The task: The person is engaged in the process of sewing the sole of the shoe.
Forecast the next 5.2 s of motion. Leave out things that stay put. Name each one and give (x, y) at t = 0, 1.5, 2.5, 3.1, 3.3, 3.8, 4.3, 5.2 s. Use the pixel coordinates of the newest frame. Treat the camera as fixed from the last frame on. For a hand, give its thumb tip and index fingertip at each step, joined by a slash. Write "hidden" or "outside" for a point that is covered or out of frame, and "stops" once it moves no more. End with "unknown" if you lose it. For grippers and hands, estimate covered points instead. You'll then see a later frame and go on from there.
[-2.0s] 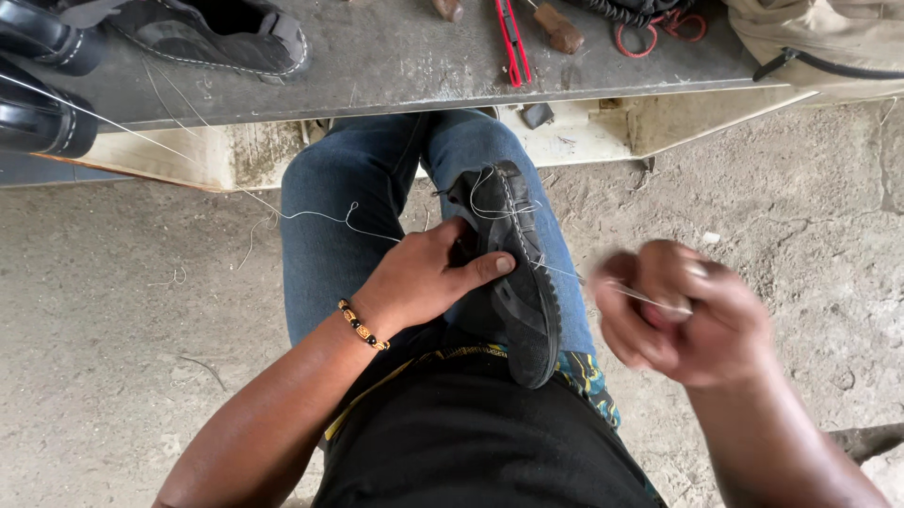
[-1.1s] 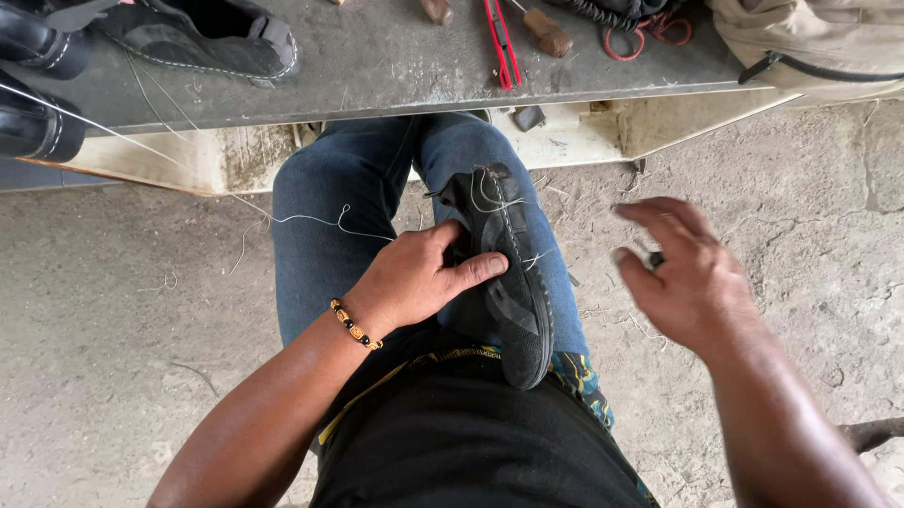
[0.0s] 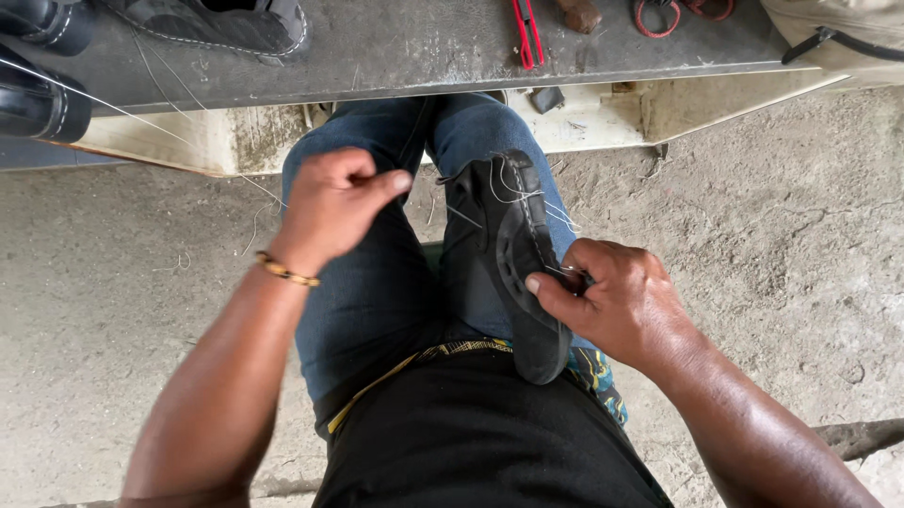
black shoe with grey trim and white stitching: (517, 262) (437, 250) (436, 249) (437, 252) (438, 253) (437, 254) (482, 286) (504, 268)
stitching awl with red and black handle: (576, 281) (514, 293) (493, 284) hidden hidden hidden (543, 273) (556, 271)
long white sewing thread: (463, 216) (423, 235) (423, 235) (423, 235) (423, 235) (423, 235) (423, 235) (532, 229)
left hand: (414, 188)/(377, 209) (445, 285)/(444, 275) (443, 284)/(427, 281) (441, 287)/(433, 285) (441, 286)/(433, 283) (442, 286)/(434, 281) (475, 274)/(470, 263) (477, 246)/(489, 241)
right hand: (536, 280)/(575, 287) (500, 309)/(483, 269) (500, 288)/(476, 267) (486, 284)/(490, 281) (484, 288)/(486, 281) (476, 291)/(472, 274) (529, 288)/(529, 270) (550, 275)/(567, 273)

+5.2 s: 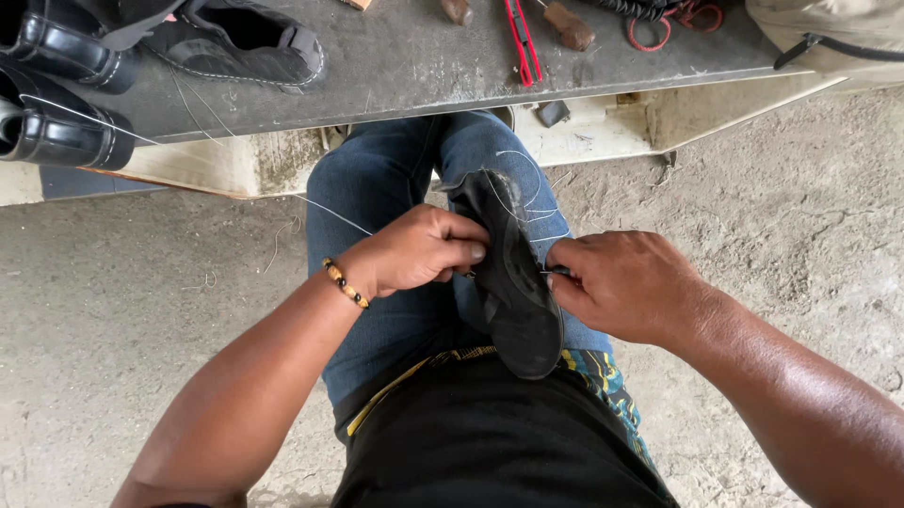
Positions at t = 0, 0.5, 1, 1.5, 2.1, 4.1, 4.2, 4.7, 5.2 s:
black shoe with grey trim and white stitching: (508, 272) (509, 283) (533, 264) (522, 255) (509, 261) stops
stitching awl with red and black handle: (558, 274) (566, 293) (598, 280) (571, 285) (582, 282) hidden (771, 296) (623, 269) (572, 280)
long white sewing thread: (531, 233) (530, 240) (552, 233) (547, 253) (542, 242) hidden (565, 250) (554, 260) (463, 222)
left hand: (483, 253)/(494, 247) (478, 286)/(501, 285) (504, 264)/(522, 271) (523, 266)/(498, 266) (466, 244)/(438, 245) (492, 250)/(475, 248) (492, 248)/(477, 247) (493, 252)/(473, 249) (439, 209)/(401, 220)
right hand: (552, 277)/(569, 275) (553, 295)/(555, 281) (572, 280)/(607, 285) (569, 291)/(568, 301) (530, 306)/(562, 286) unknown

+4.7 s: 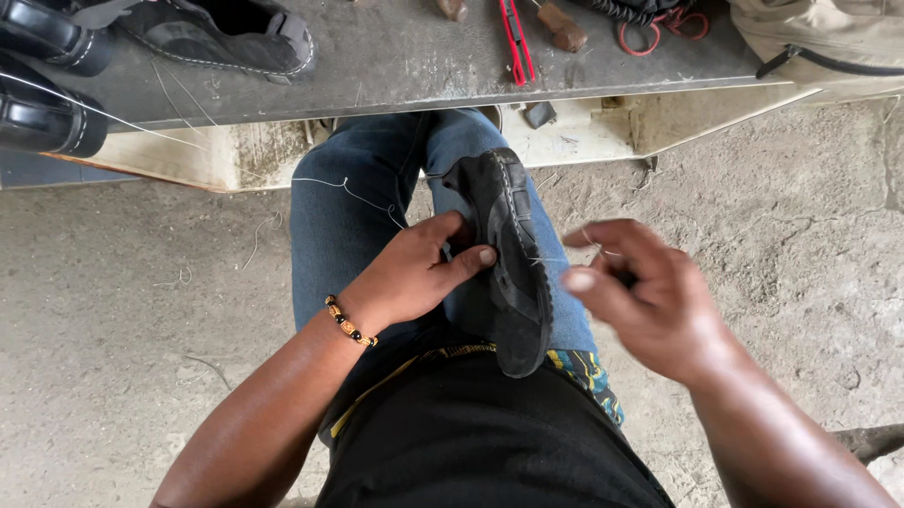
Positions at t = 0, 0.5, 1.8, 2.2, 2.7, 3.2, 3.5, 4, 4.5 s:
black shoe with grey trim and white stitching: (508, 260) (506, 258) (445, 268) (442, 267) (441, 269) (439, 272) (438, 274) (441, 274) (480, 276)
stitching awl with red and black handle: (619, 270) (565, 280) (613, 238) (508, 299) (509, 300) (492, 294) (502, 292) (520, 290) (540, 287)
long white sewing thread: (551, 260) (456, 221) (507, 275) (352, 208) stops
left hand: (488, 251)/(467, 248) (433, 207)/(393, 217) (452, 295)/(443, 290) (452, 298)/(446, 298) (451, 300)/(438, 303) (451, 302)/(432, 305) (450, 305)/(428, 313) (451, 304)/(435, 307) (481, 284)/(471, 280)
right hand: (579, 281)/(573, 260) (521, 277)/(558, 281) (587, 245)/(581, 229) (505, 310)/(482, 283) (510, 305)/(480, 286) (504, 307)/(487, 293) (495, 297)/(516, 301) (474, 301)/(502, 306) (533, 300)/(552, 299)

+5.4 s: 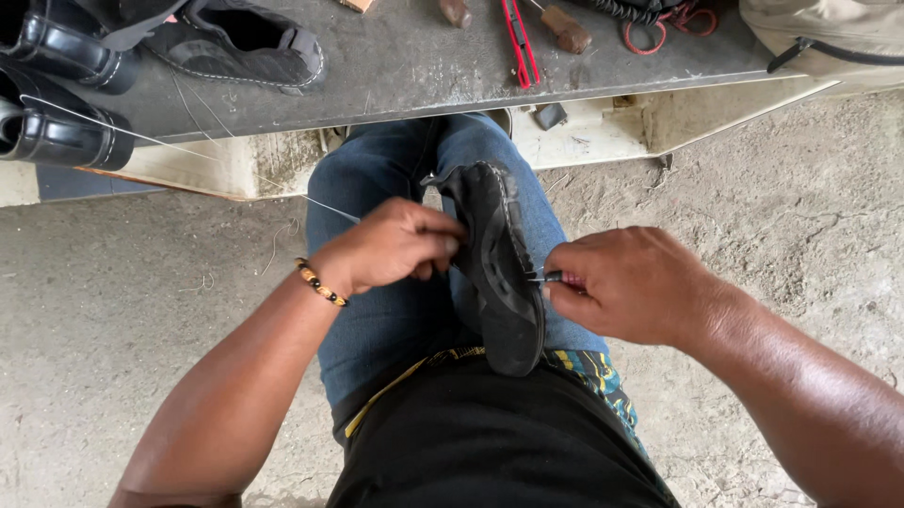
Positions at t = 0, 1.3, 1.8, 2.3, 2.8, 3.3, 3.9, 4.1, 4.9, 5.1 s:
black shoe with grey trim and white stitching: (501, 265) (466, 284) (457, 278) (435, 278) (407, 280) (407, 279) (397, 289) (403, 280) (389, 275) (382, 274)
stitching awl with red and black handle: (561, 278) (512, 282) (542, 274) (491, 276) (483, 297) (482, 291) (516, 252) (475, 286) (456, 289) (469, 275)
long white sewing thread: (347, 216) (327, 262) (503, 275) (470, 280) (448, 280) (446, 279) (459, 273) (453, 274) (439, 278) (426, 272)
left hand: (454, 241)/(471, 231) (420, 305)/(453, 295) (435, 289)/(445, 280) (422, 290)/(391, 302) (401, 292)/(368, 305) (401, 297)/(368, 306) (387, 303)/(354, 307) (379, 303)/(346, 281) (378, 286)/(354, 279) (379, 287)/(346, 286)
right hand: (548, 281)/(569, 287) (504, 287)/(523, 291) (500, 286)/(548, 277) (496, 276)/(490, 290) (467, 310)/(460, 283) (466, 299)/(456, 278) (507, 284)/(505, 289) (430, 322)/(460, 290) (422, 311)/(442, 293) (447, 293)/(442, 272)

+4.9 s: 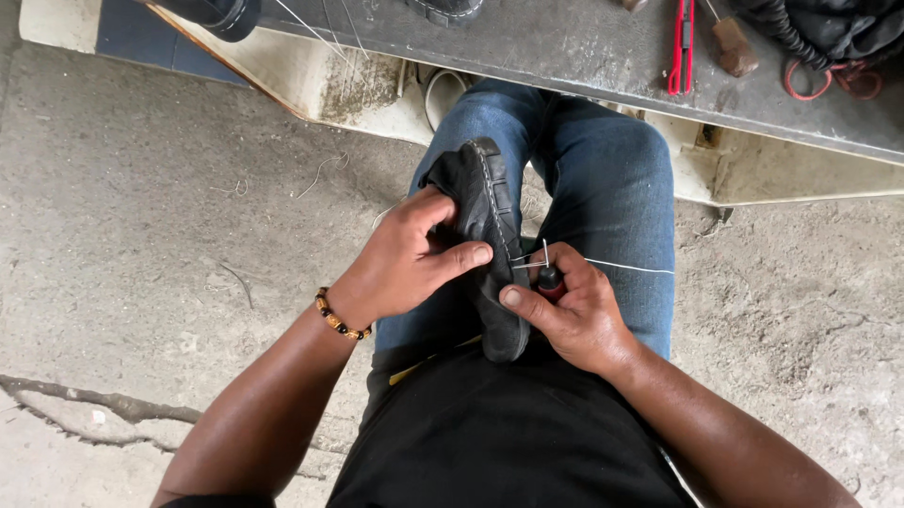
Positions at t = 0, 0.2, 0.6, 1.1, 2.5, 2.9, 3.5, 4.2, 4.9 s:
stitching awl with red and black handle: (549, 279) (576, 270) (564, 266) (564, 266) hidden hidden (545, 276) (554, 284) (566, 290)
long white sewing thread: (530, 262) (523, 253) (525, 258) (529, 261) hidden hidden (430, 237) (421, 214) (611, 219)
left hand: (483, 252)/(454, 237) (477, 253)/(442, 241) (482, 252)/(451, 240) (484, 252)/(455, 239) (473, 253)/(442, 243) (476, 259)/(437, 235) (447, 248)/(405, 244) (395, 207)/(378, 213) (513, 299)/(485, 275)
right hand: (509, 290)/(531, 278) (547, 281)/(545, 258) (542, 263)/(532, 246) (550, 266)/(541, 247) unknown

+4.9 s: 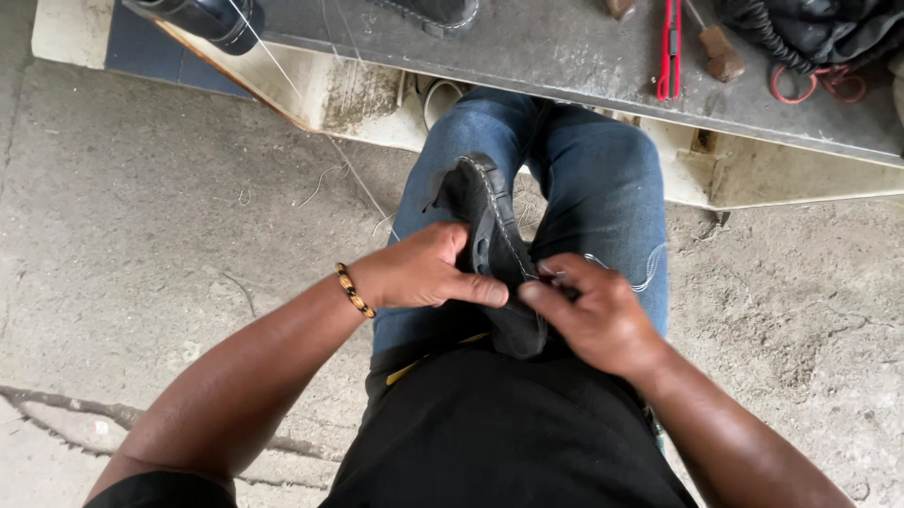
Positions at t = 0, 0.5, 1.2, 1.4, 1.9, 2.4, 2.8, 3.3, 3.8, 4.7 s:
black shoe with grey trim and white stitching: (496, 251) (538, 231) (539, 233) (536, 234) (539, 236) (536, 236) (533, 235) (560, 282) (567, 275) (558, 280)
stitching awl with red and black handle: (561, 288) (623, 297) (606, 289) (604, 289) (586, 279) (576, 276) (569, 274) (619, 284) (628, 281) (610, 291)
long white sewing thread: (600, 262) (600, 262) (600, 262) (600, 262) (600, 262) (600, 262) (600, 262) (600, 262) (530, 225) (504, 286)
left hand: (508, 296)/(482, 274) (549, 275)/(534, 263) (540, 267)/(529, 265) (538, 267)/(528, 264) (542, 271)/(521, 273) (540, 270)/(521, 277) (538, 266)/(519, 267) (548, 254)/(528, 255) (433, 234)/(445, 230) (520, 284)/(555, 273)
right hand: (535, 281)/(551, 261) (624, 303)/(600, 269) (602, 291)/(583, 262) (600, 291)/(580, 264) (599, 290)/(587, 278) (583, 284)/(594, 287) (572, 278)/(588, 284) (607, 291)/(619, 296) (618, 285)/(615, 279) (599, 284)/(617, 300)

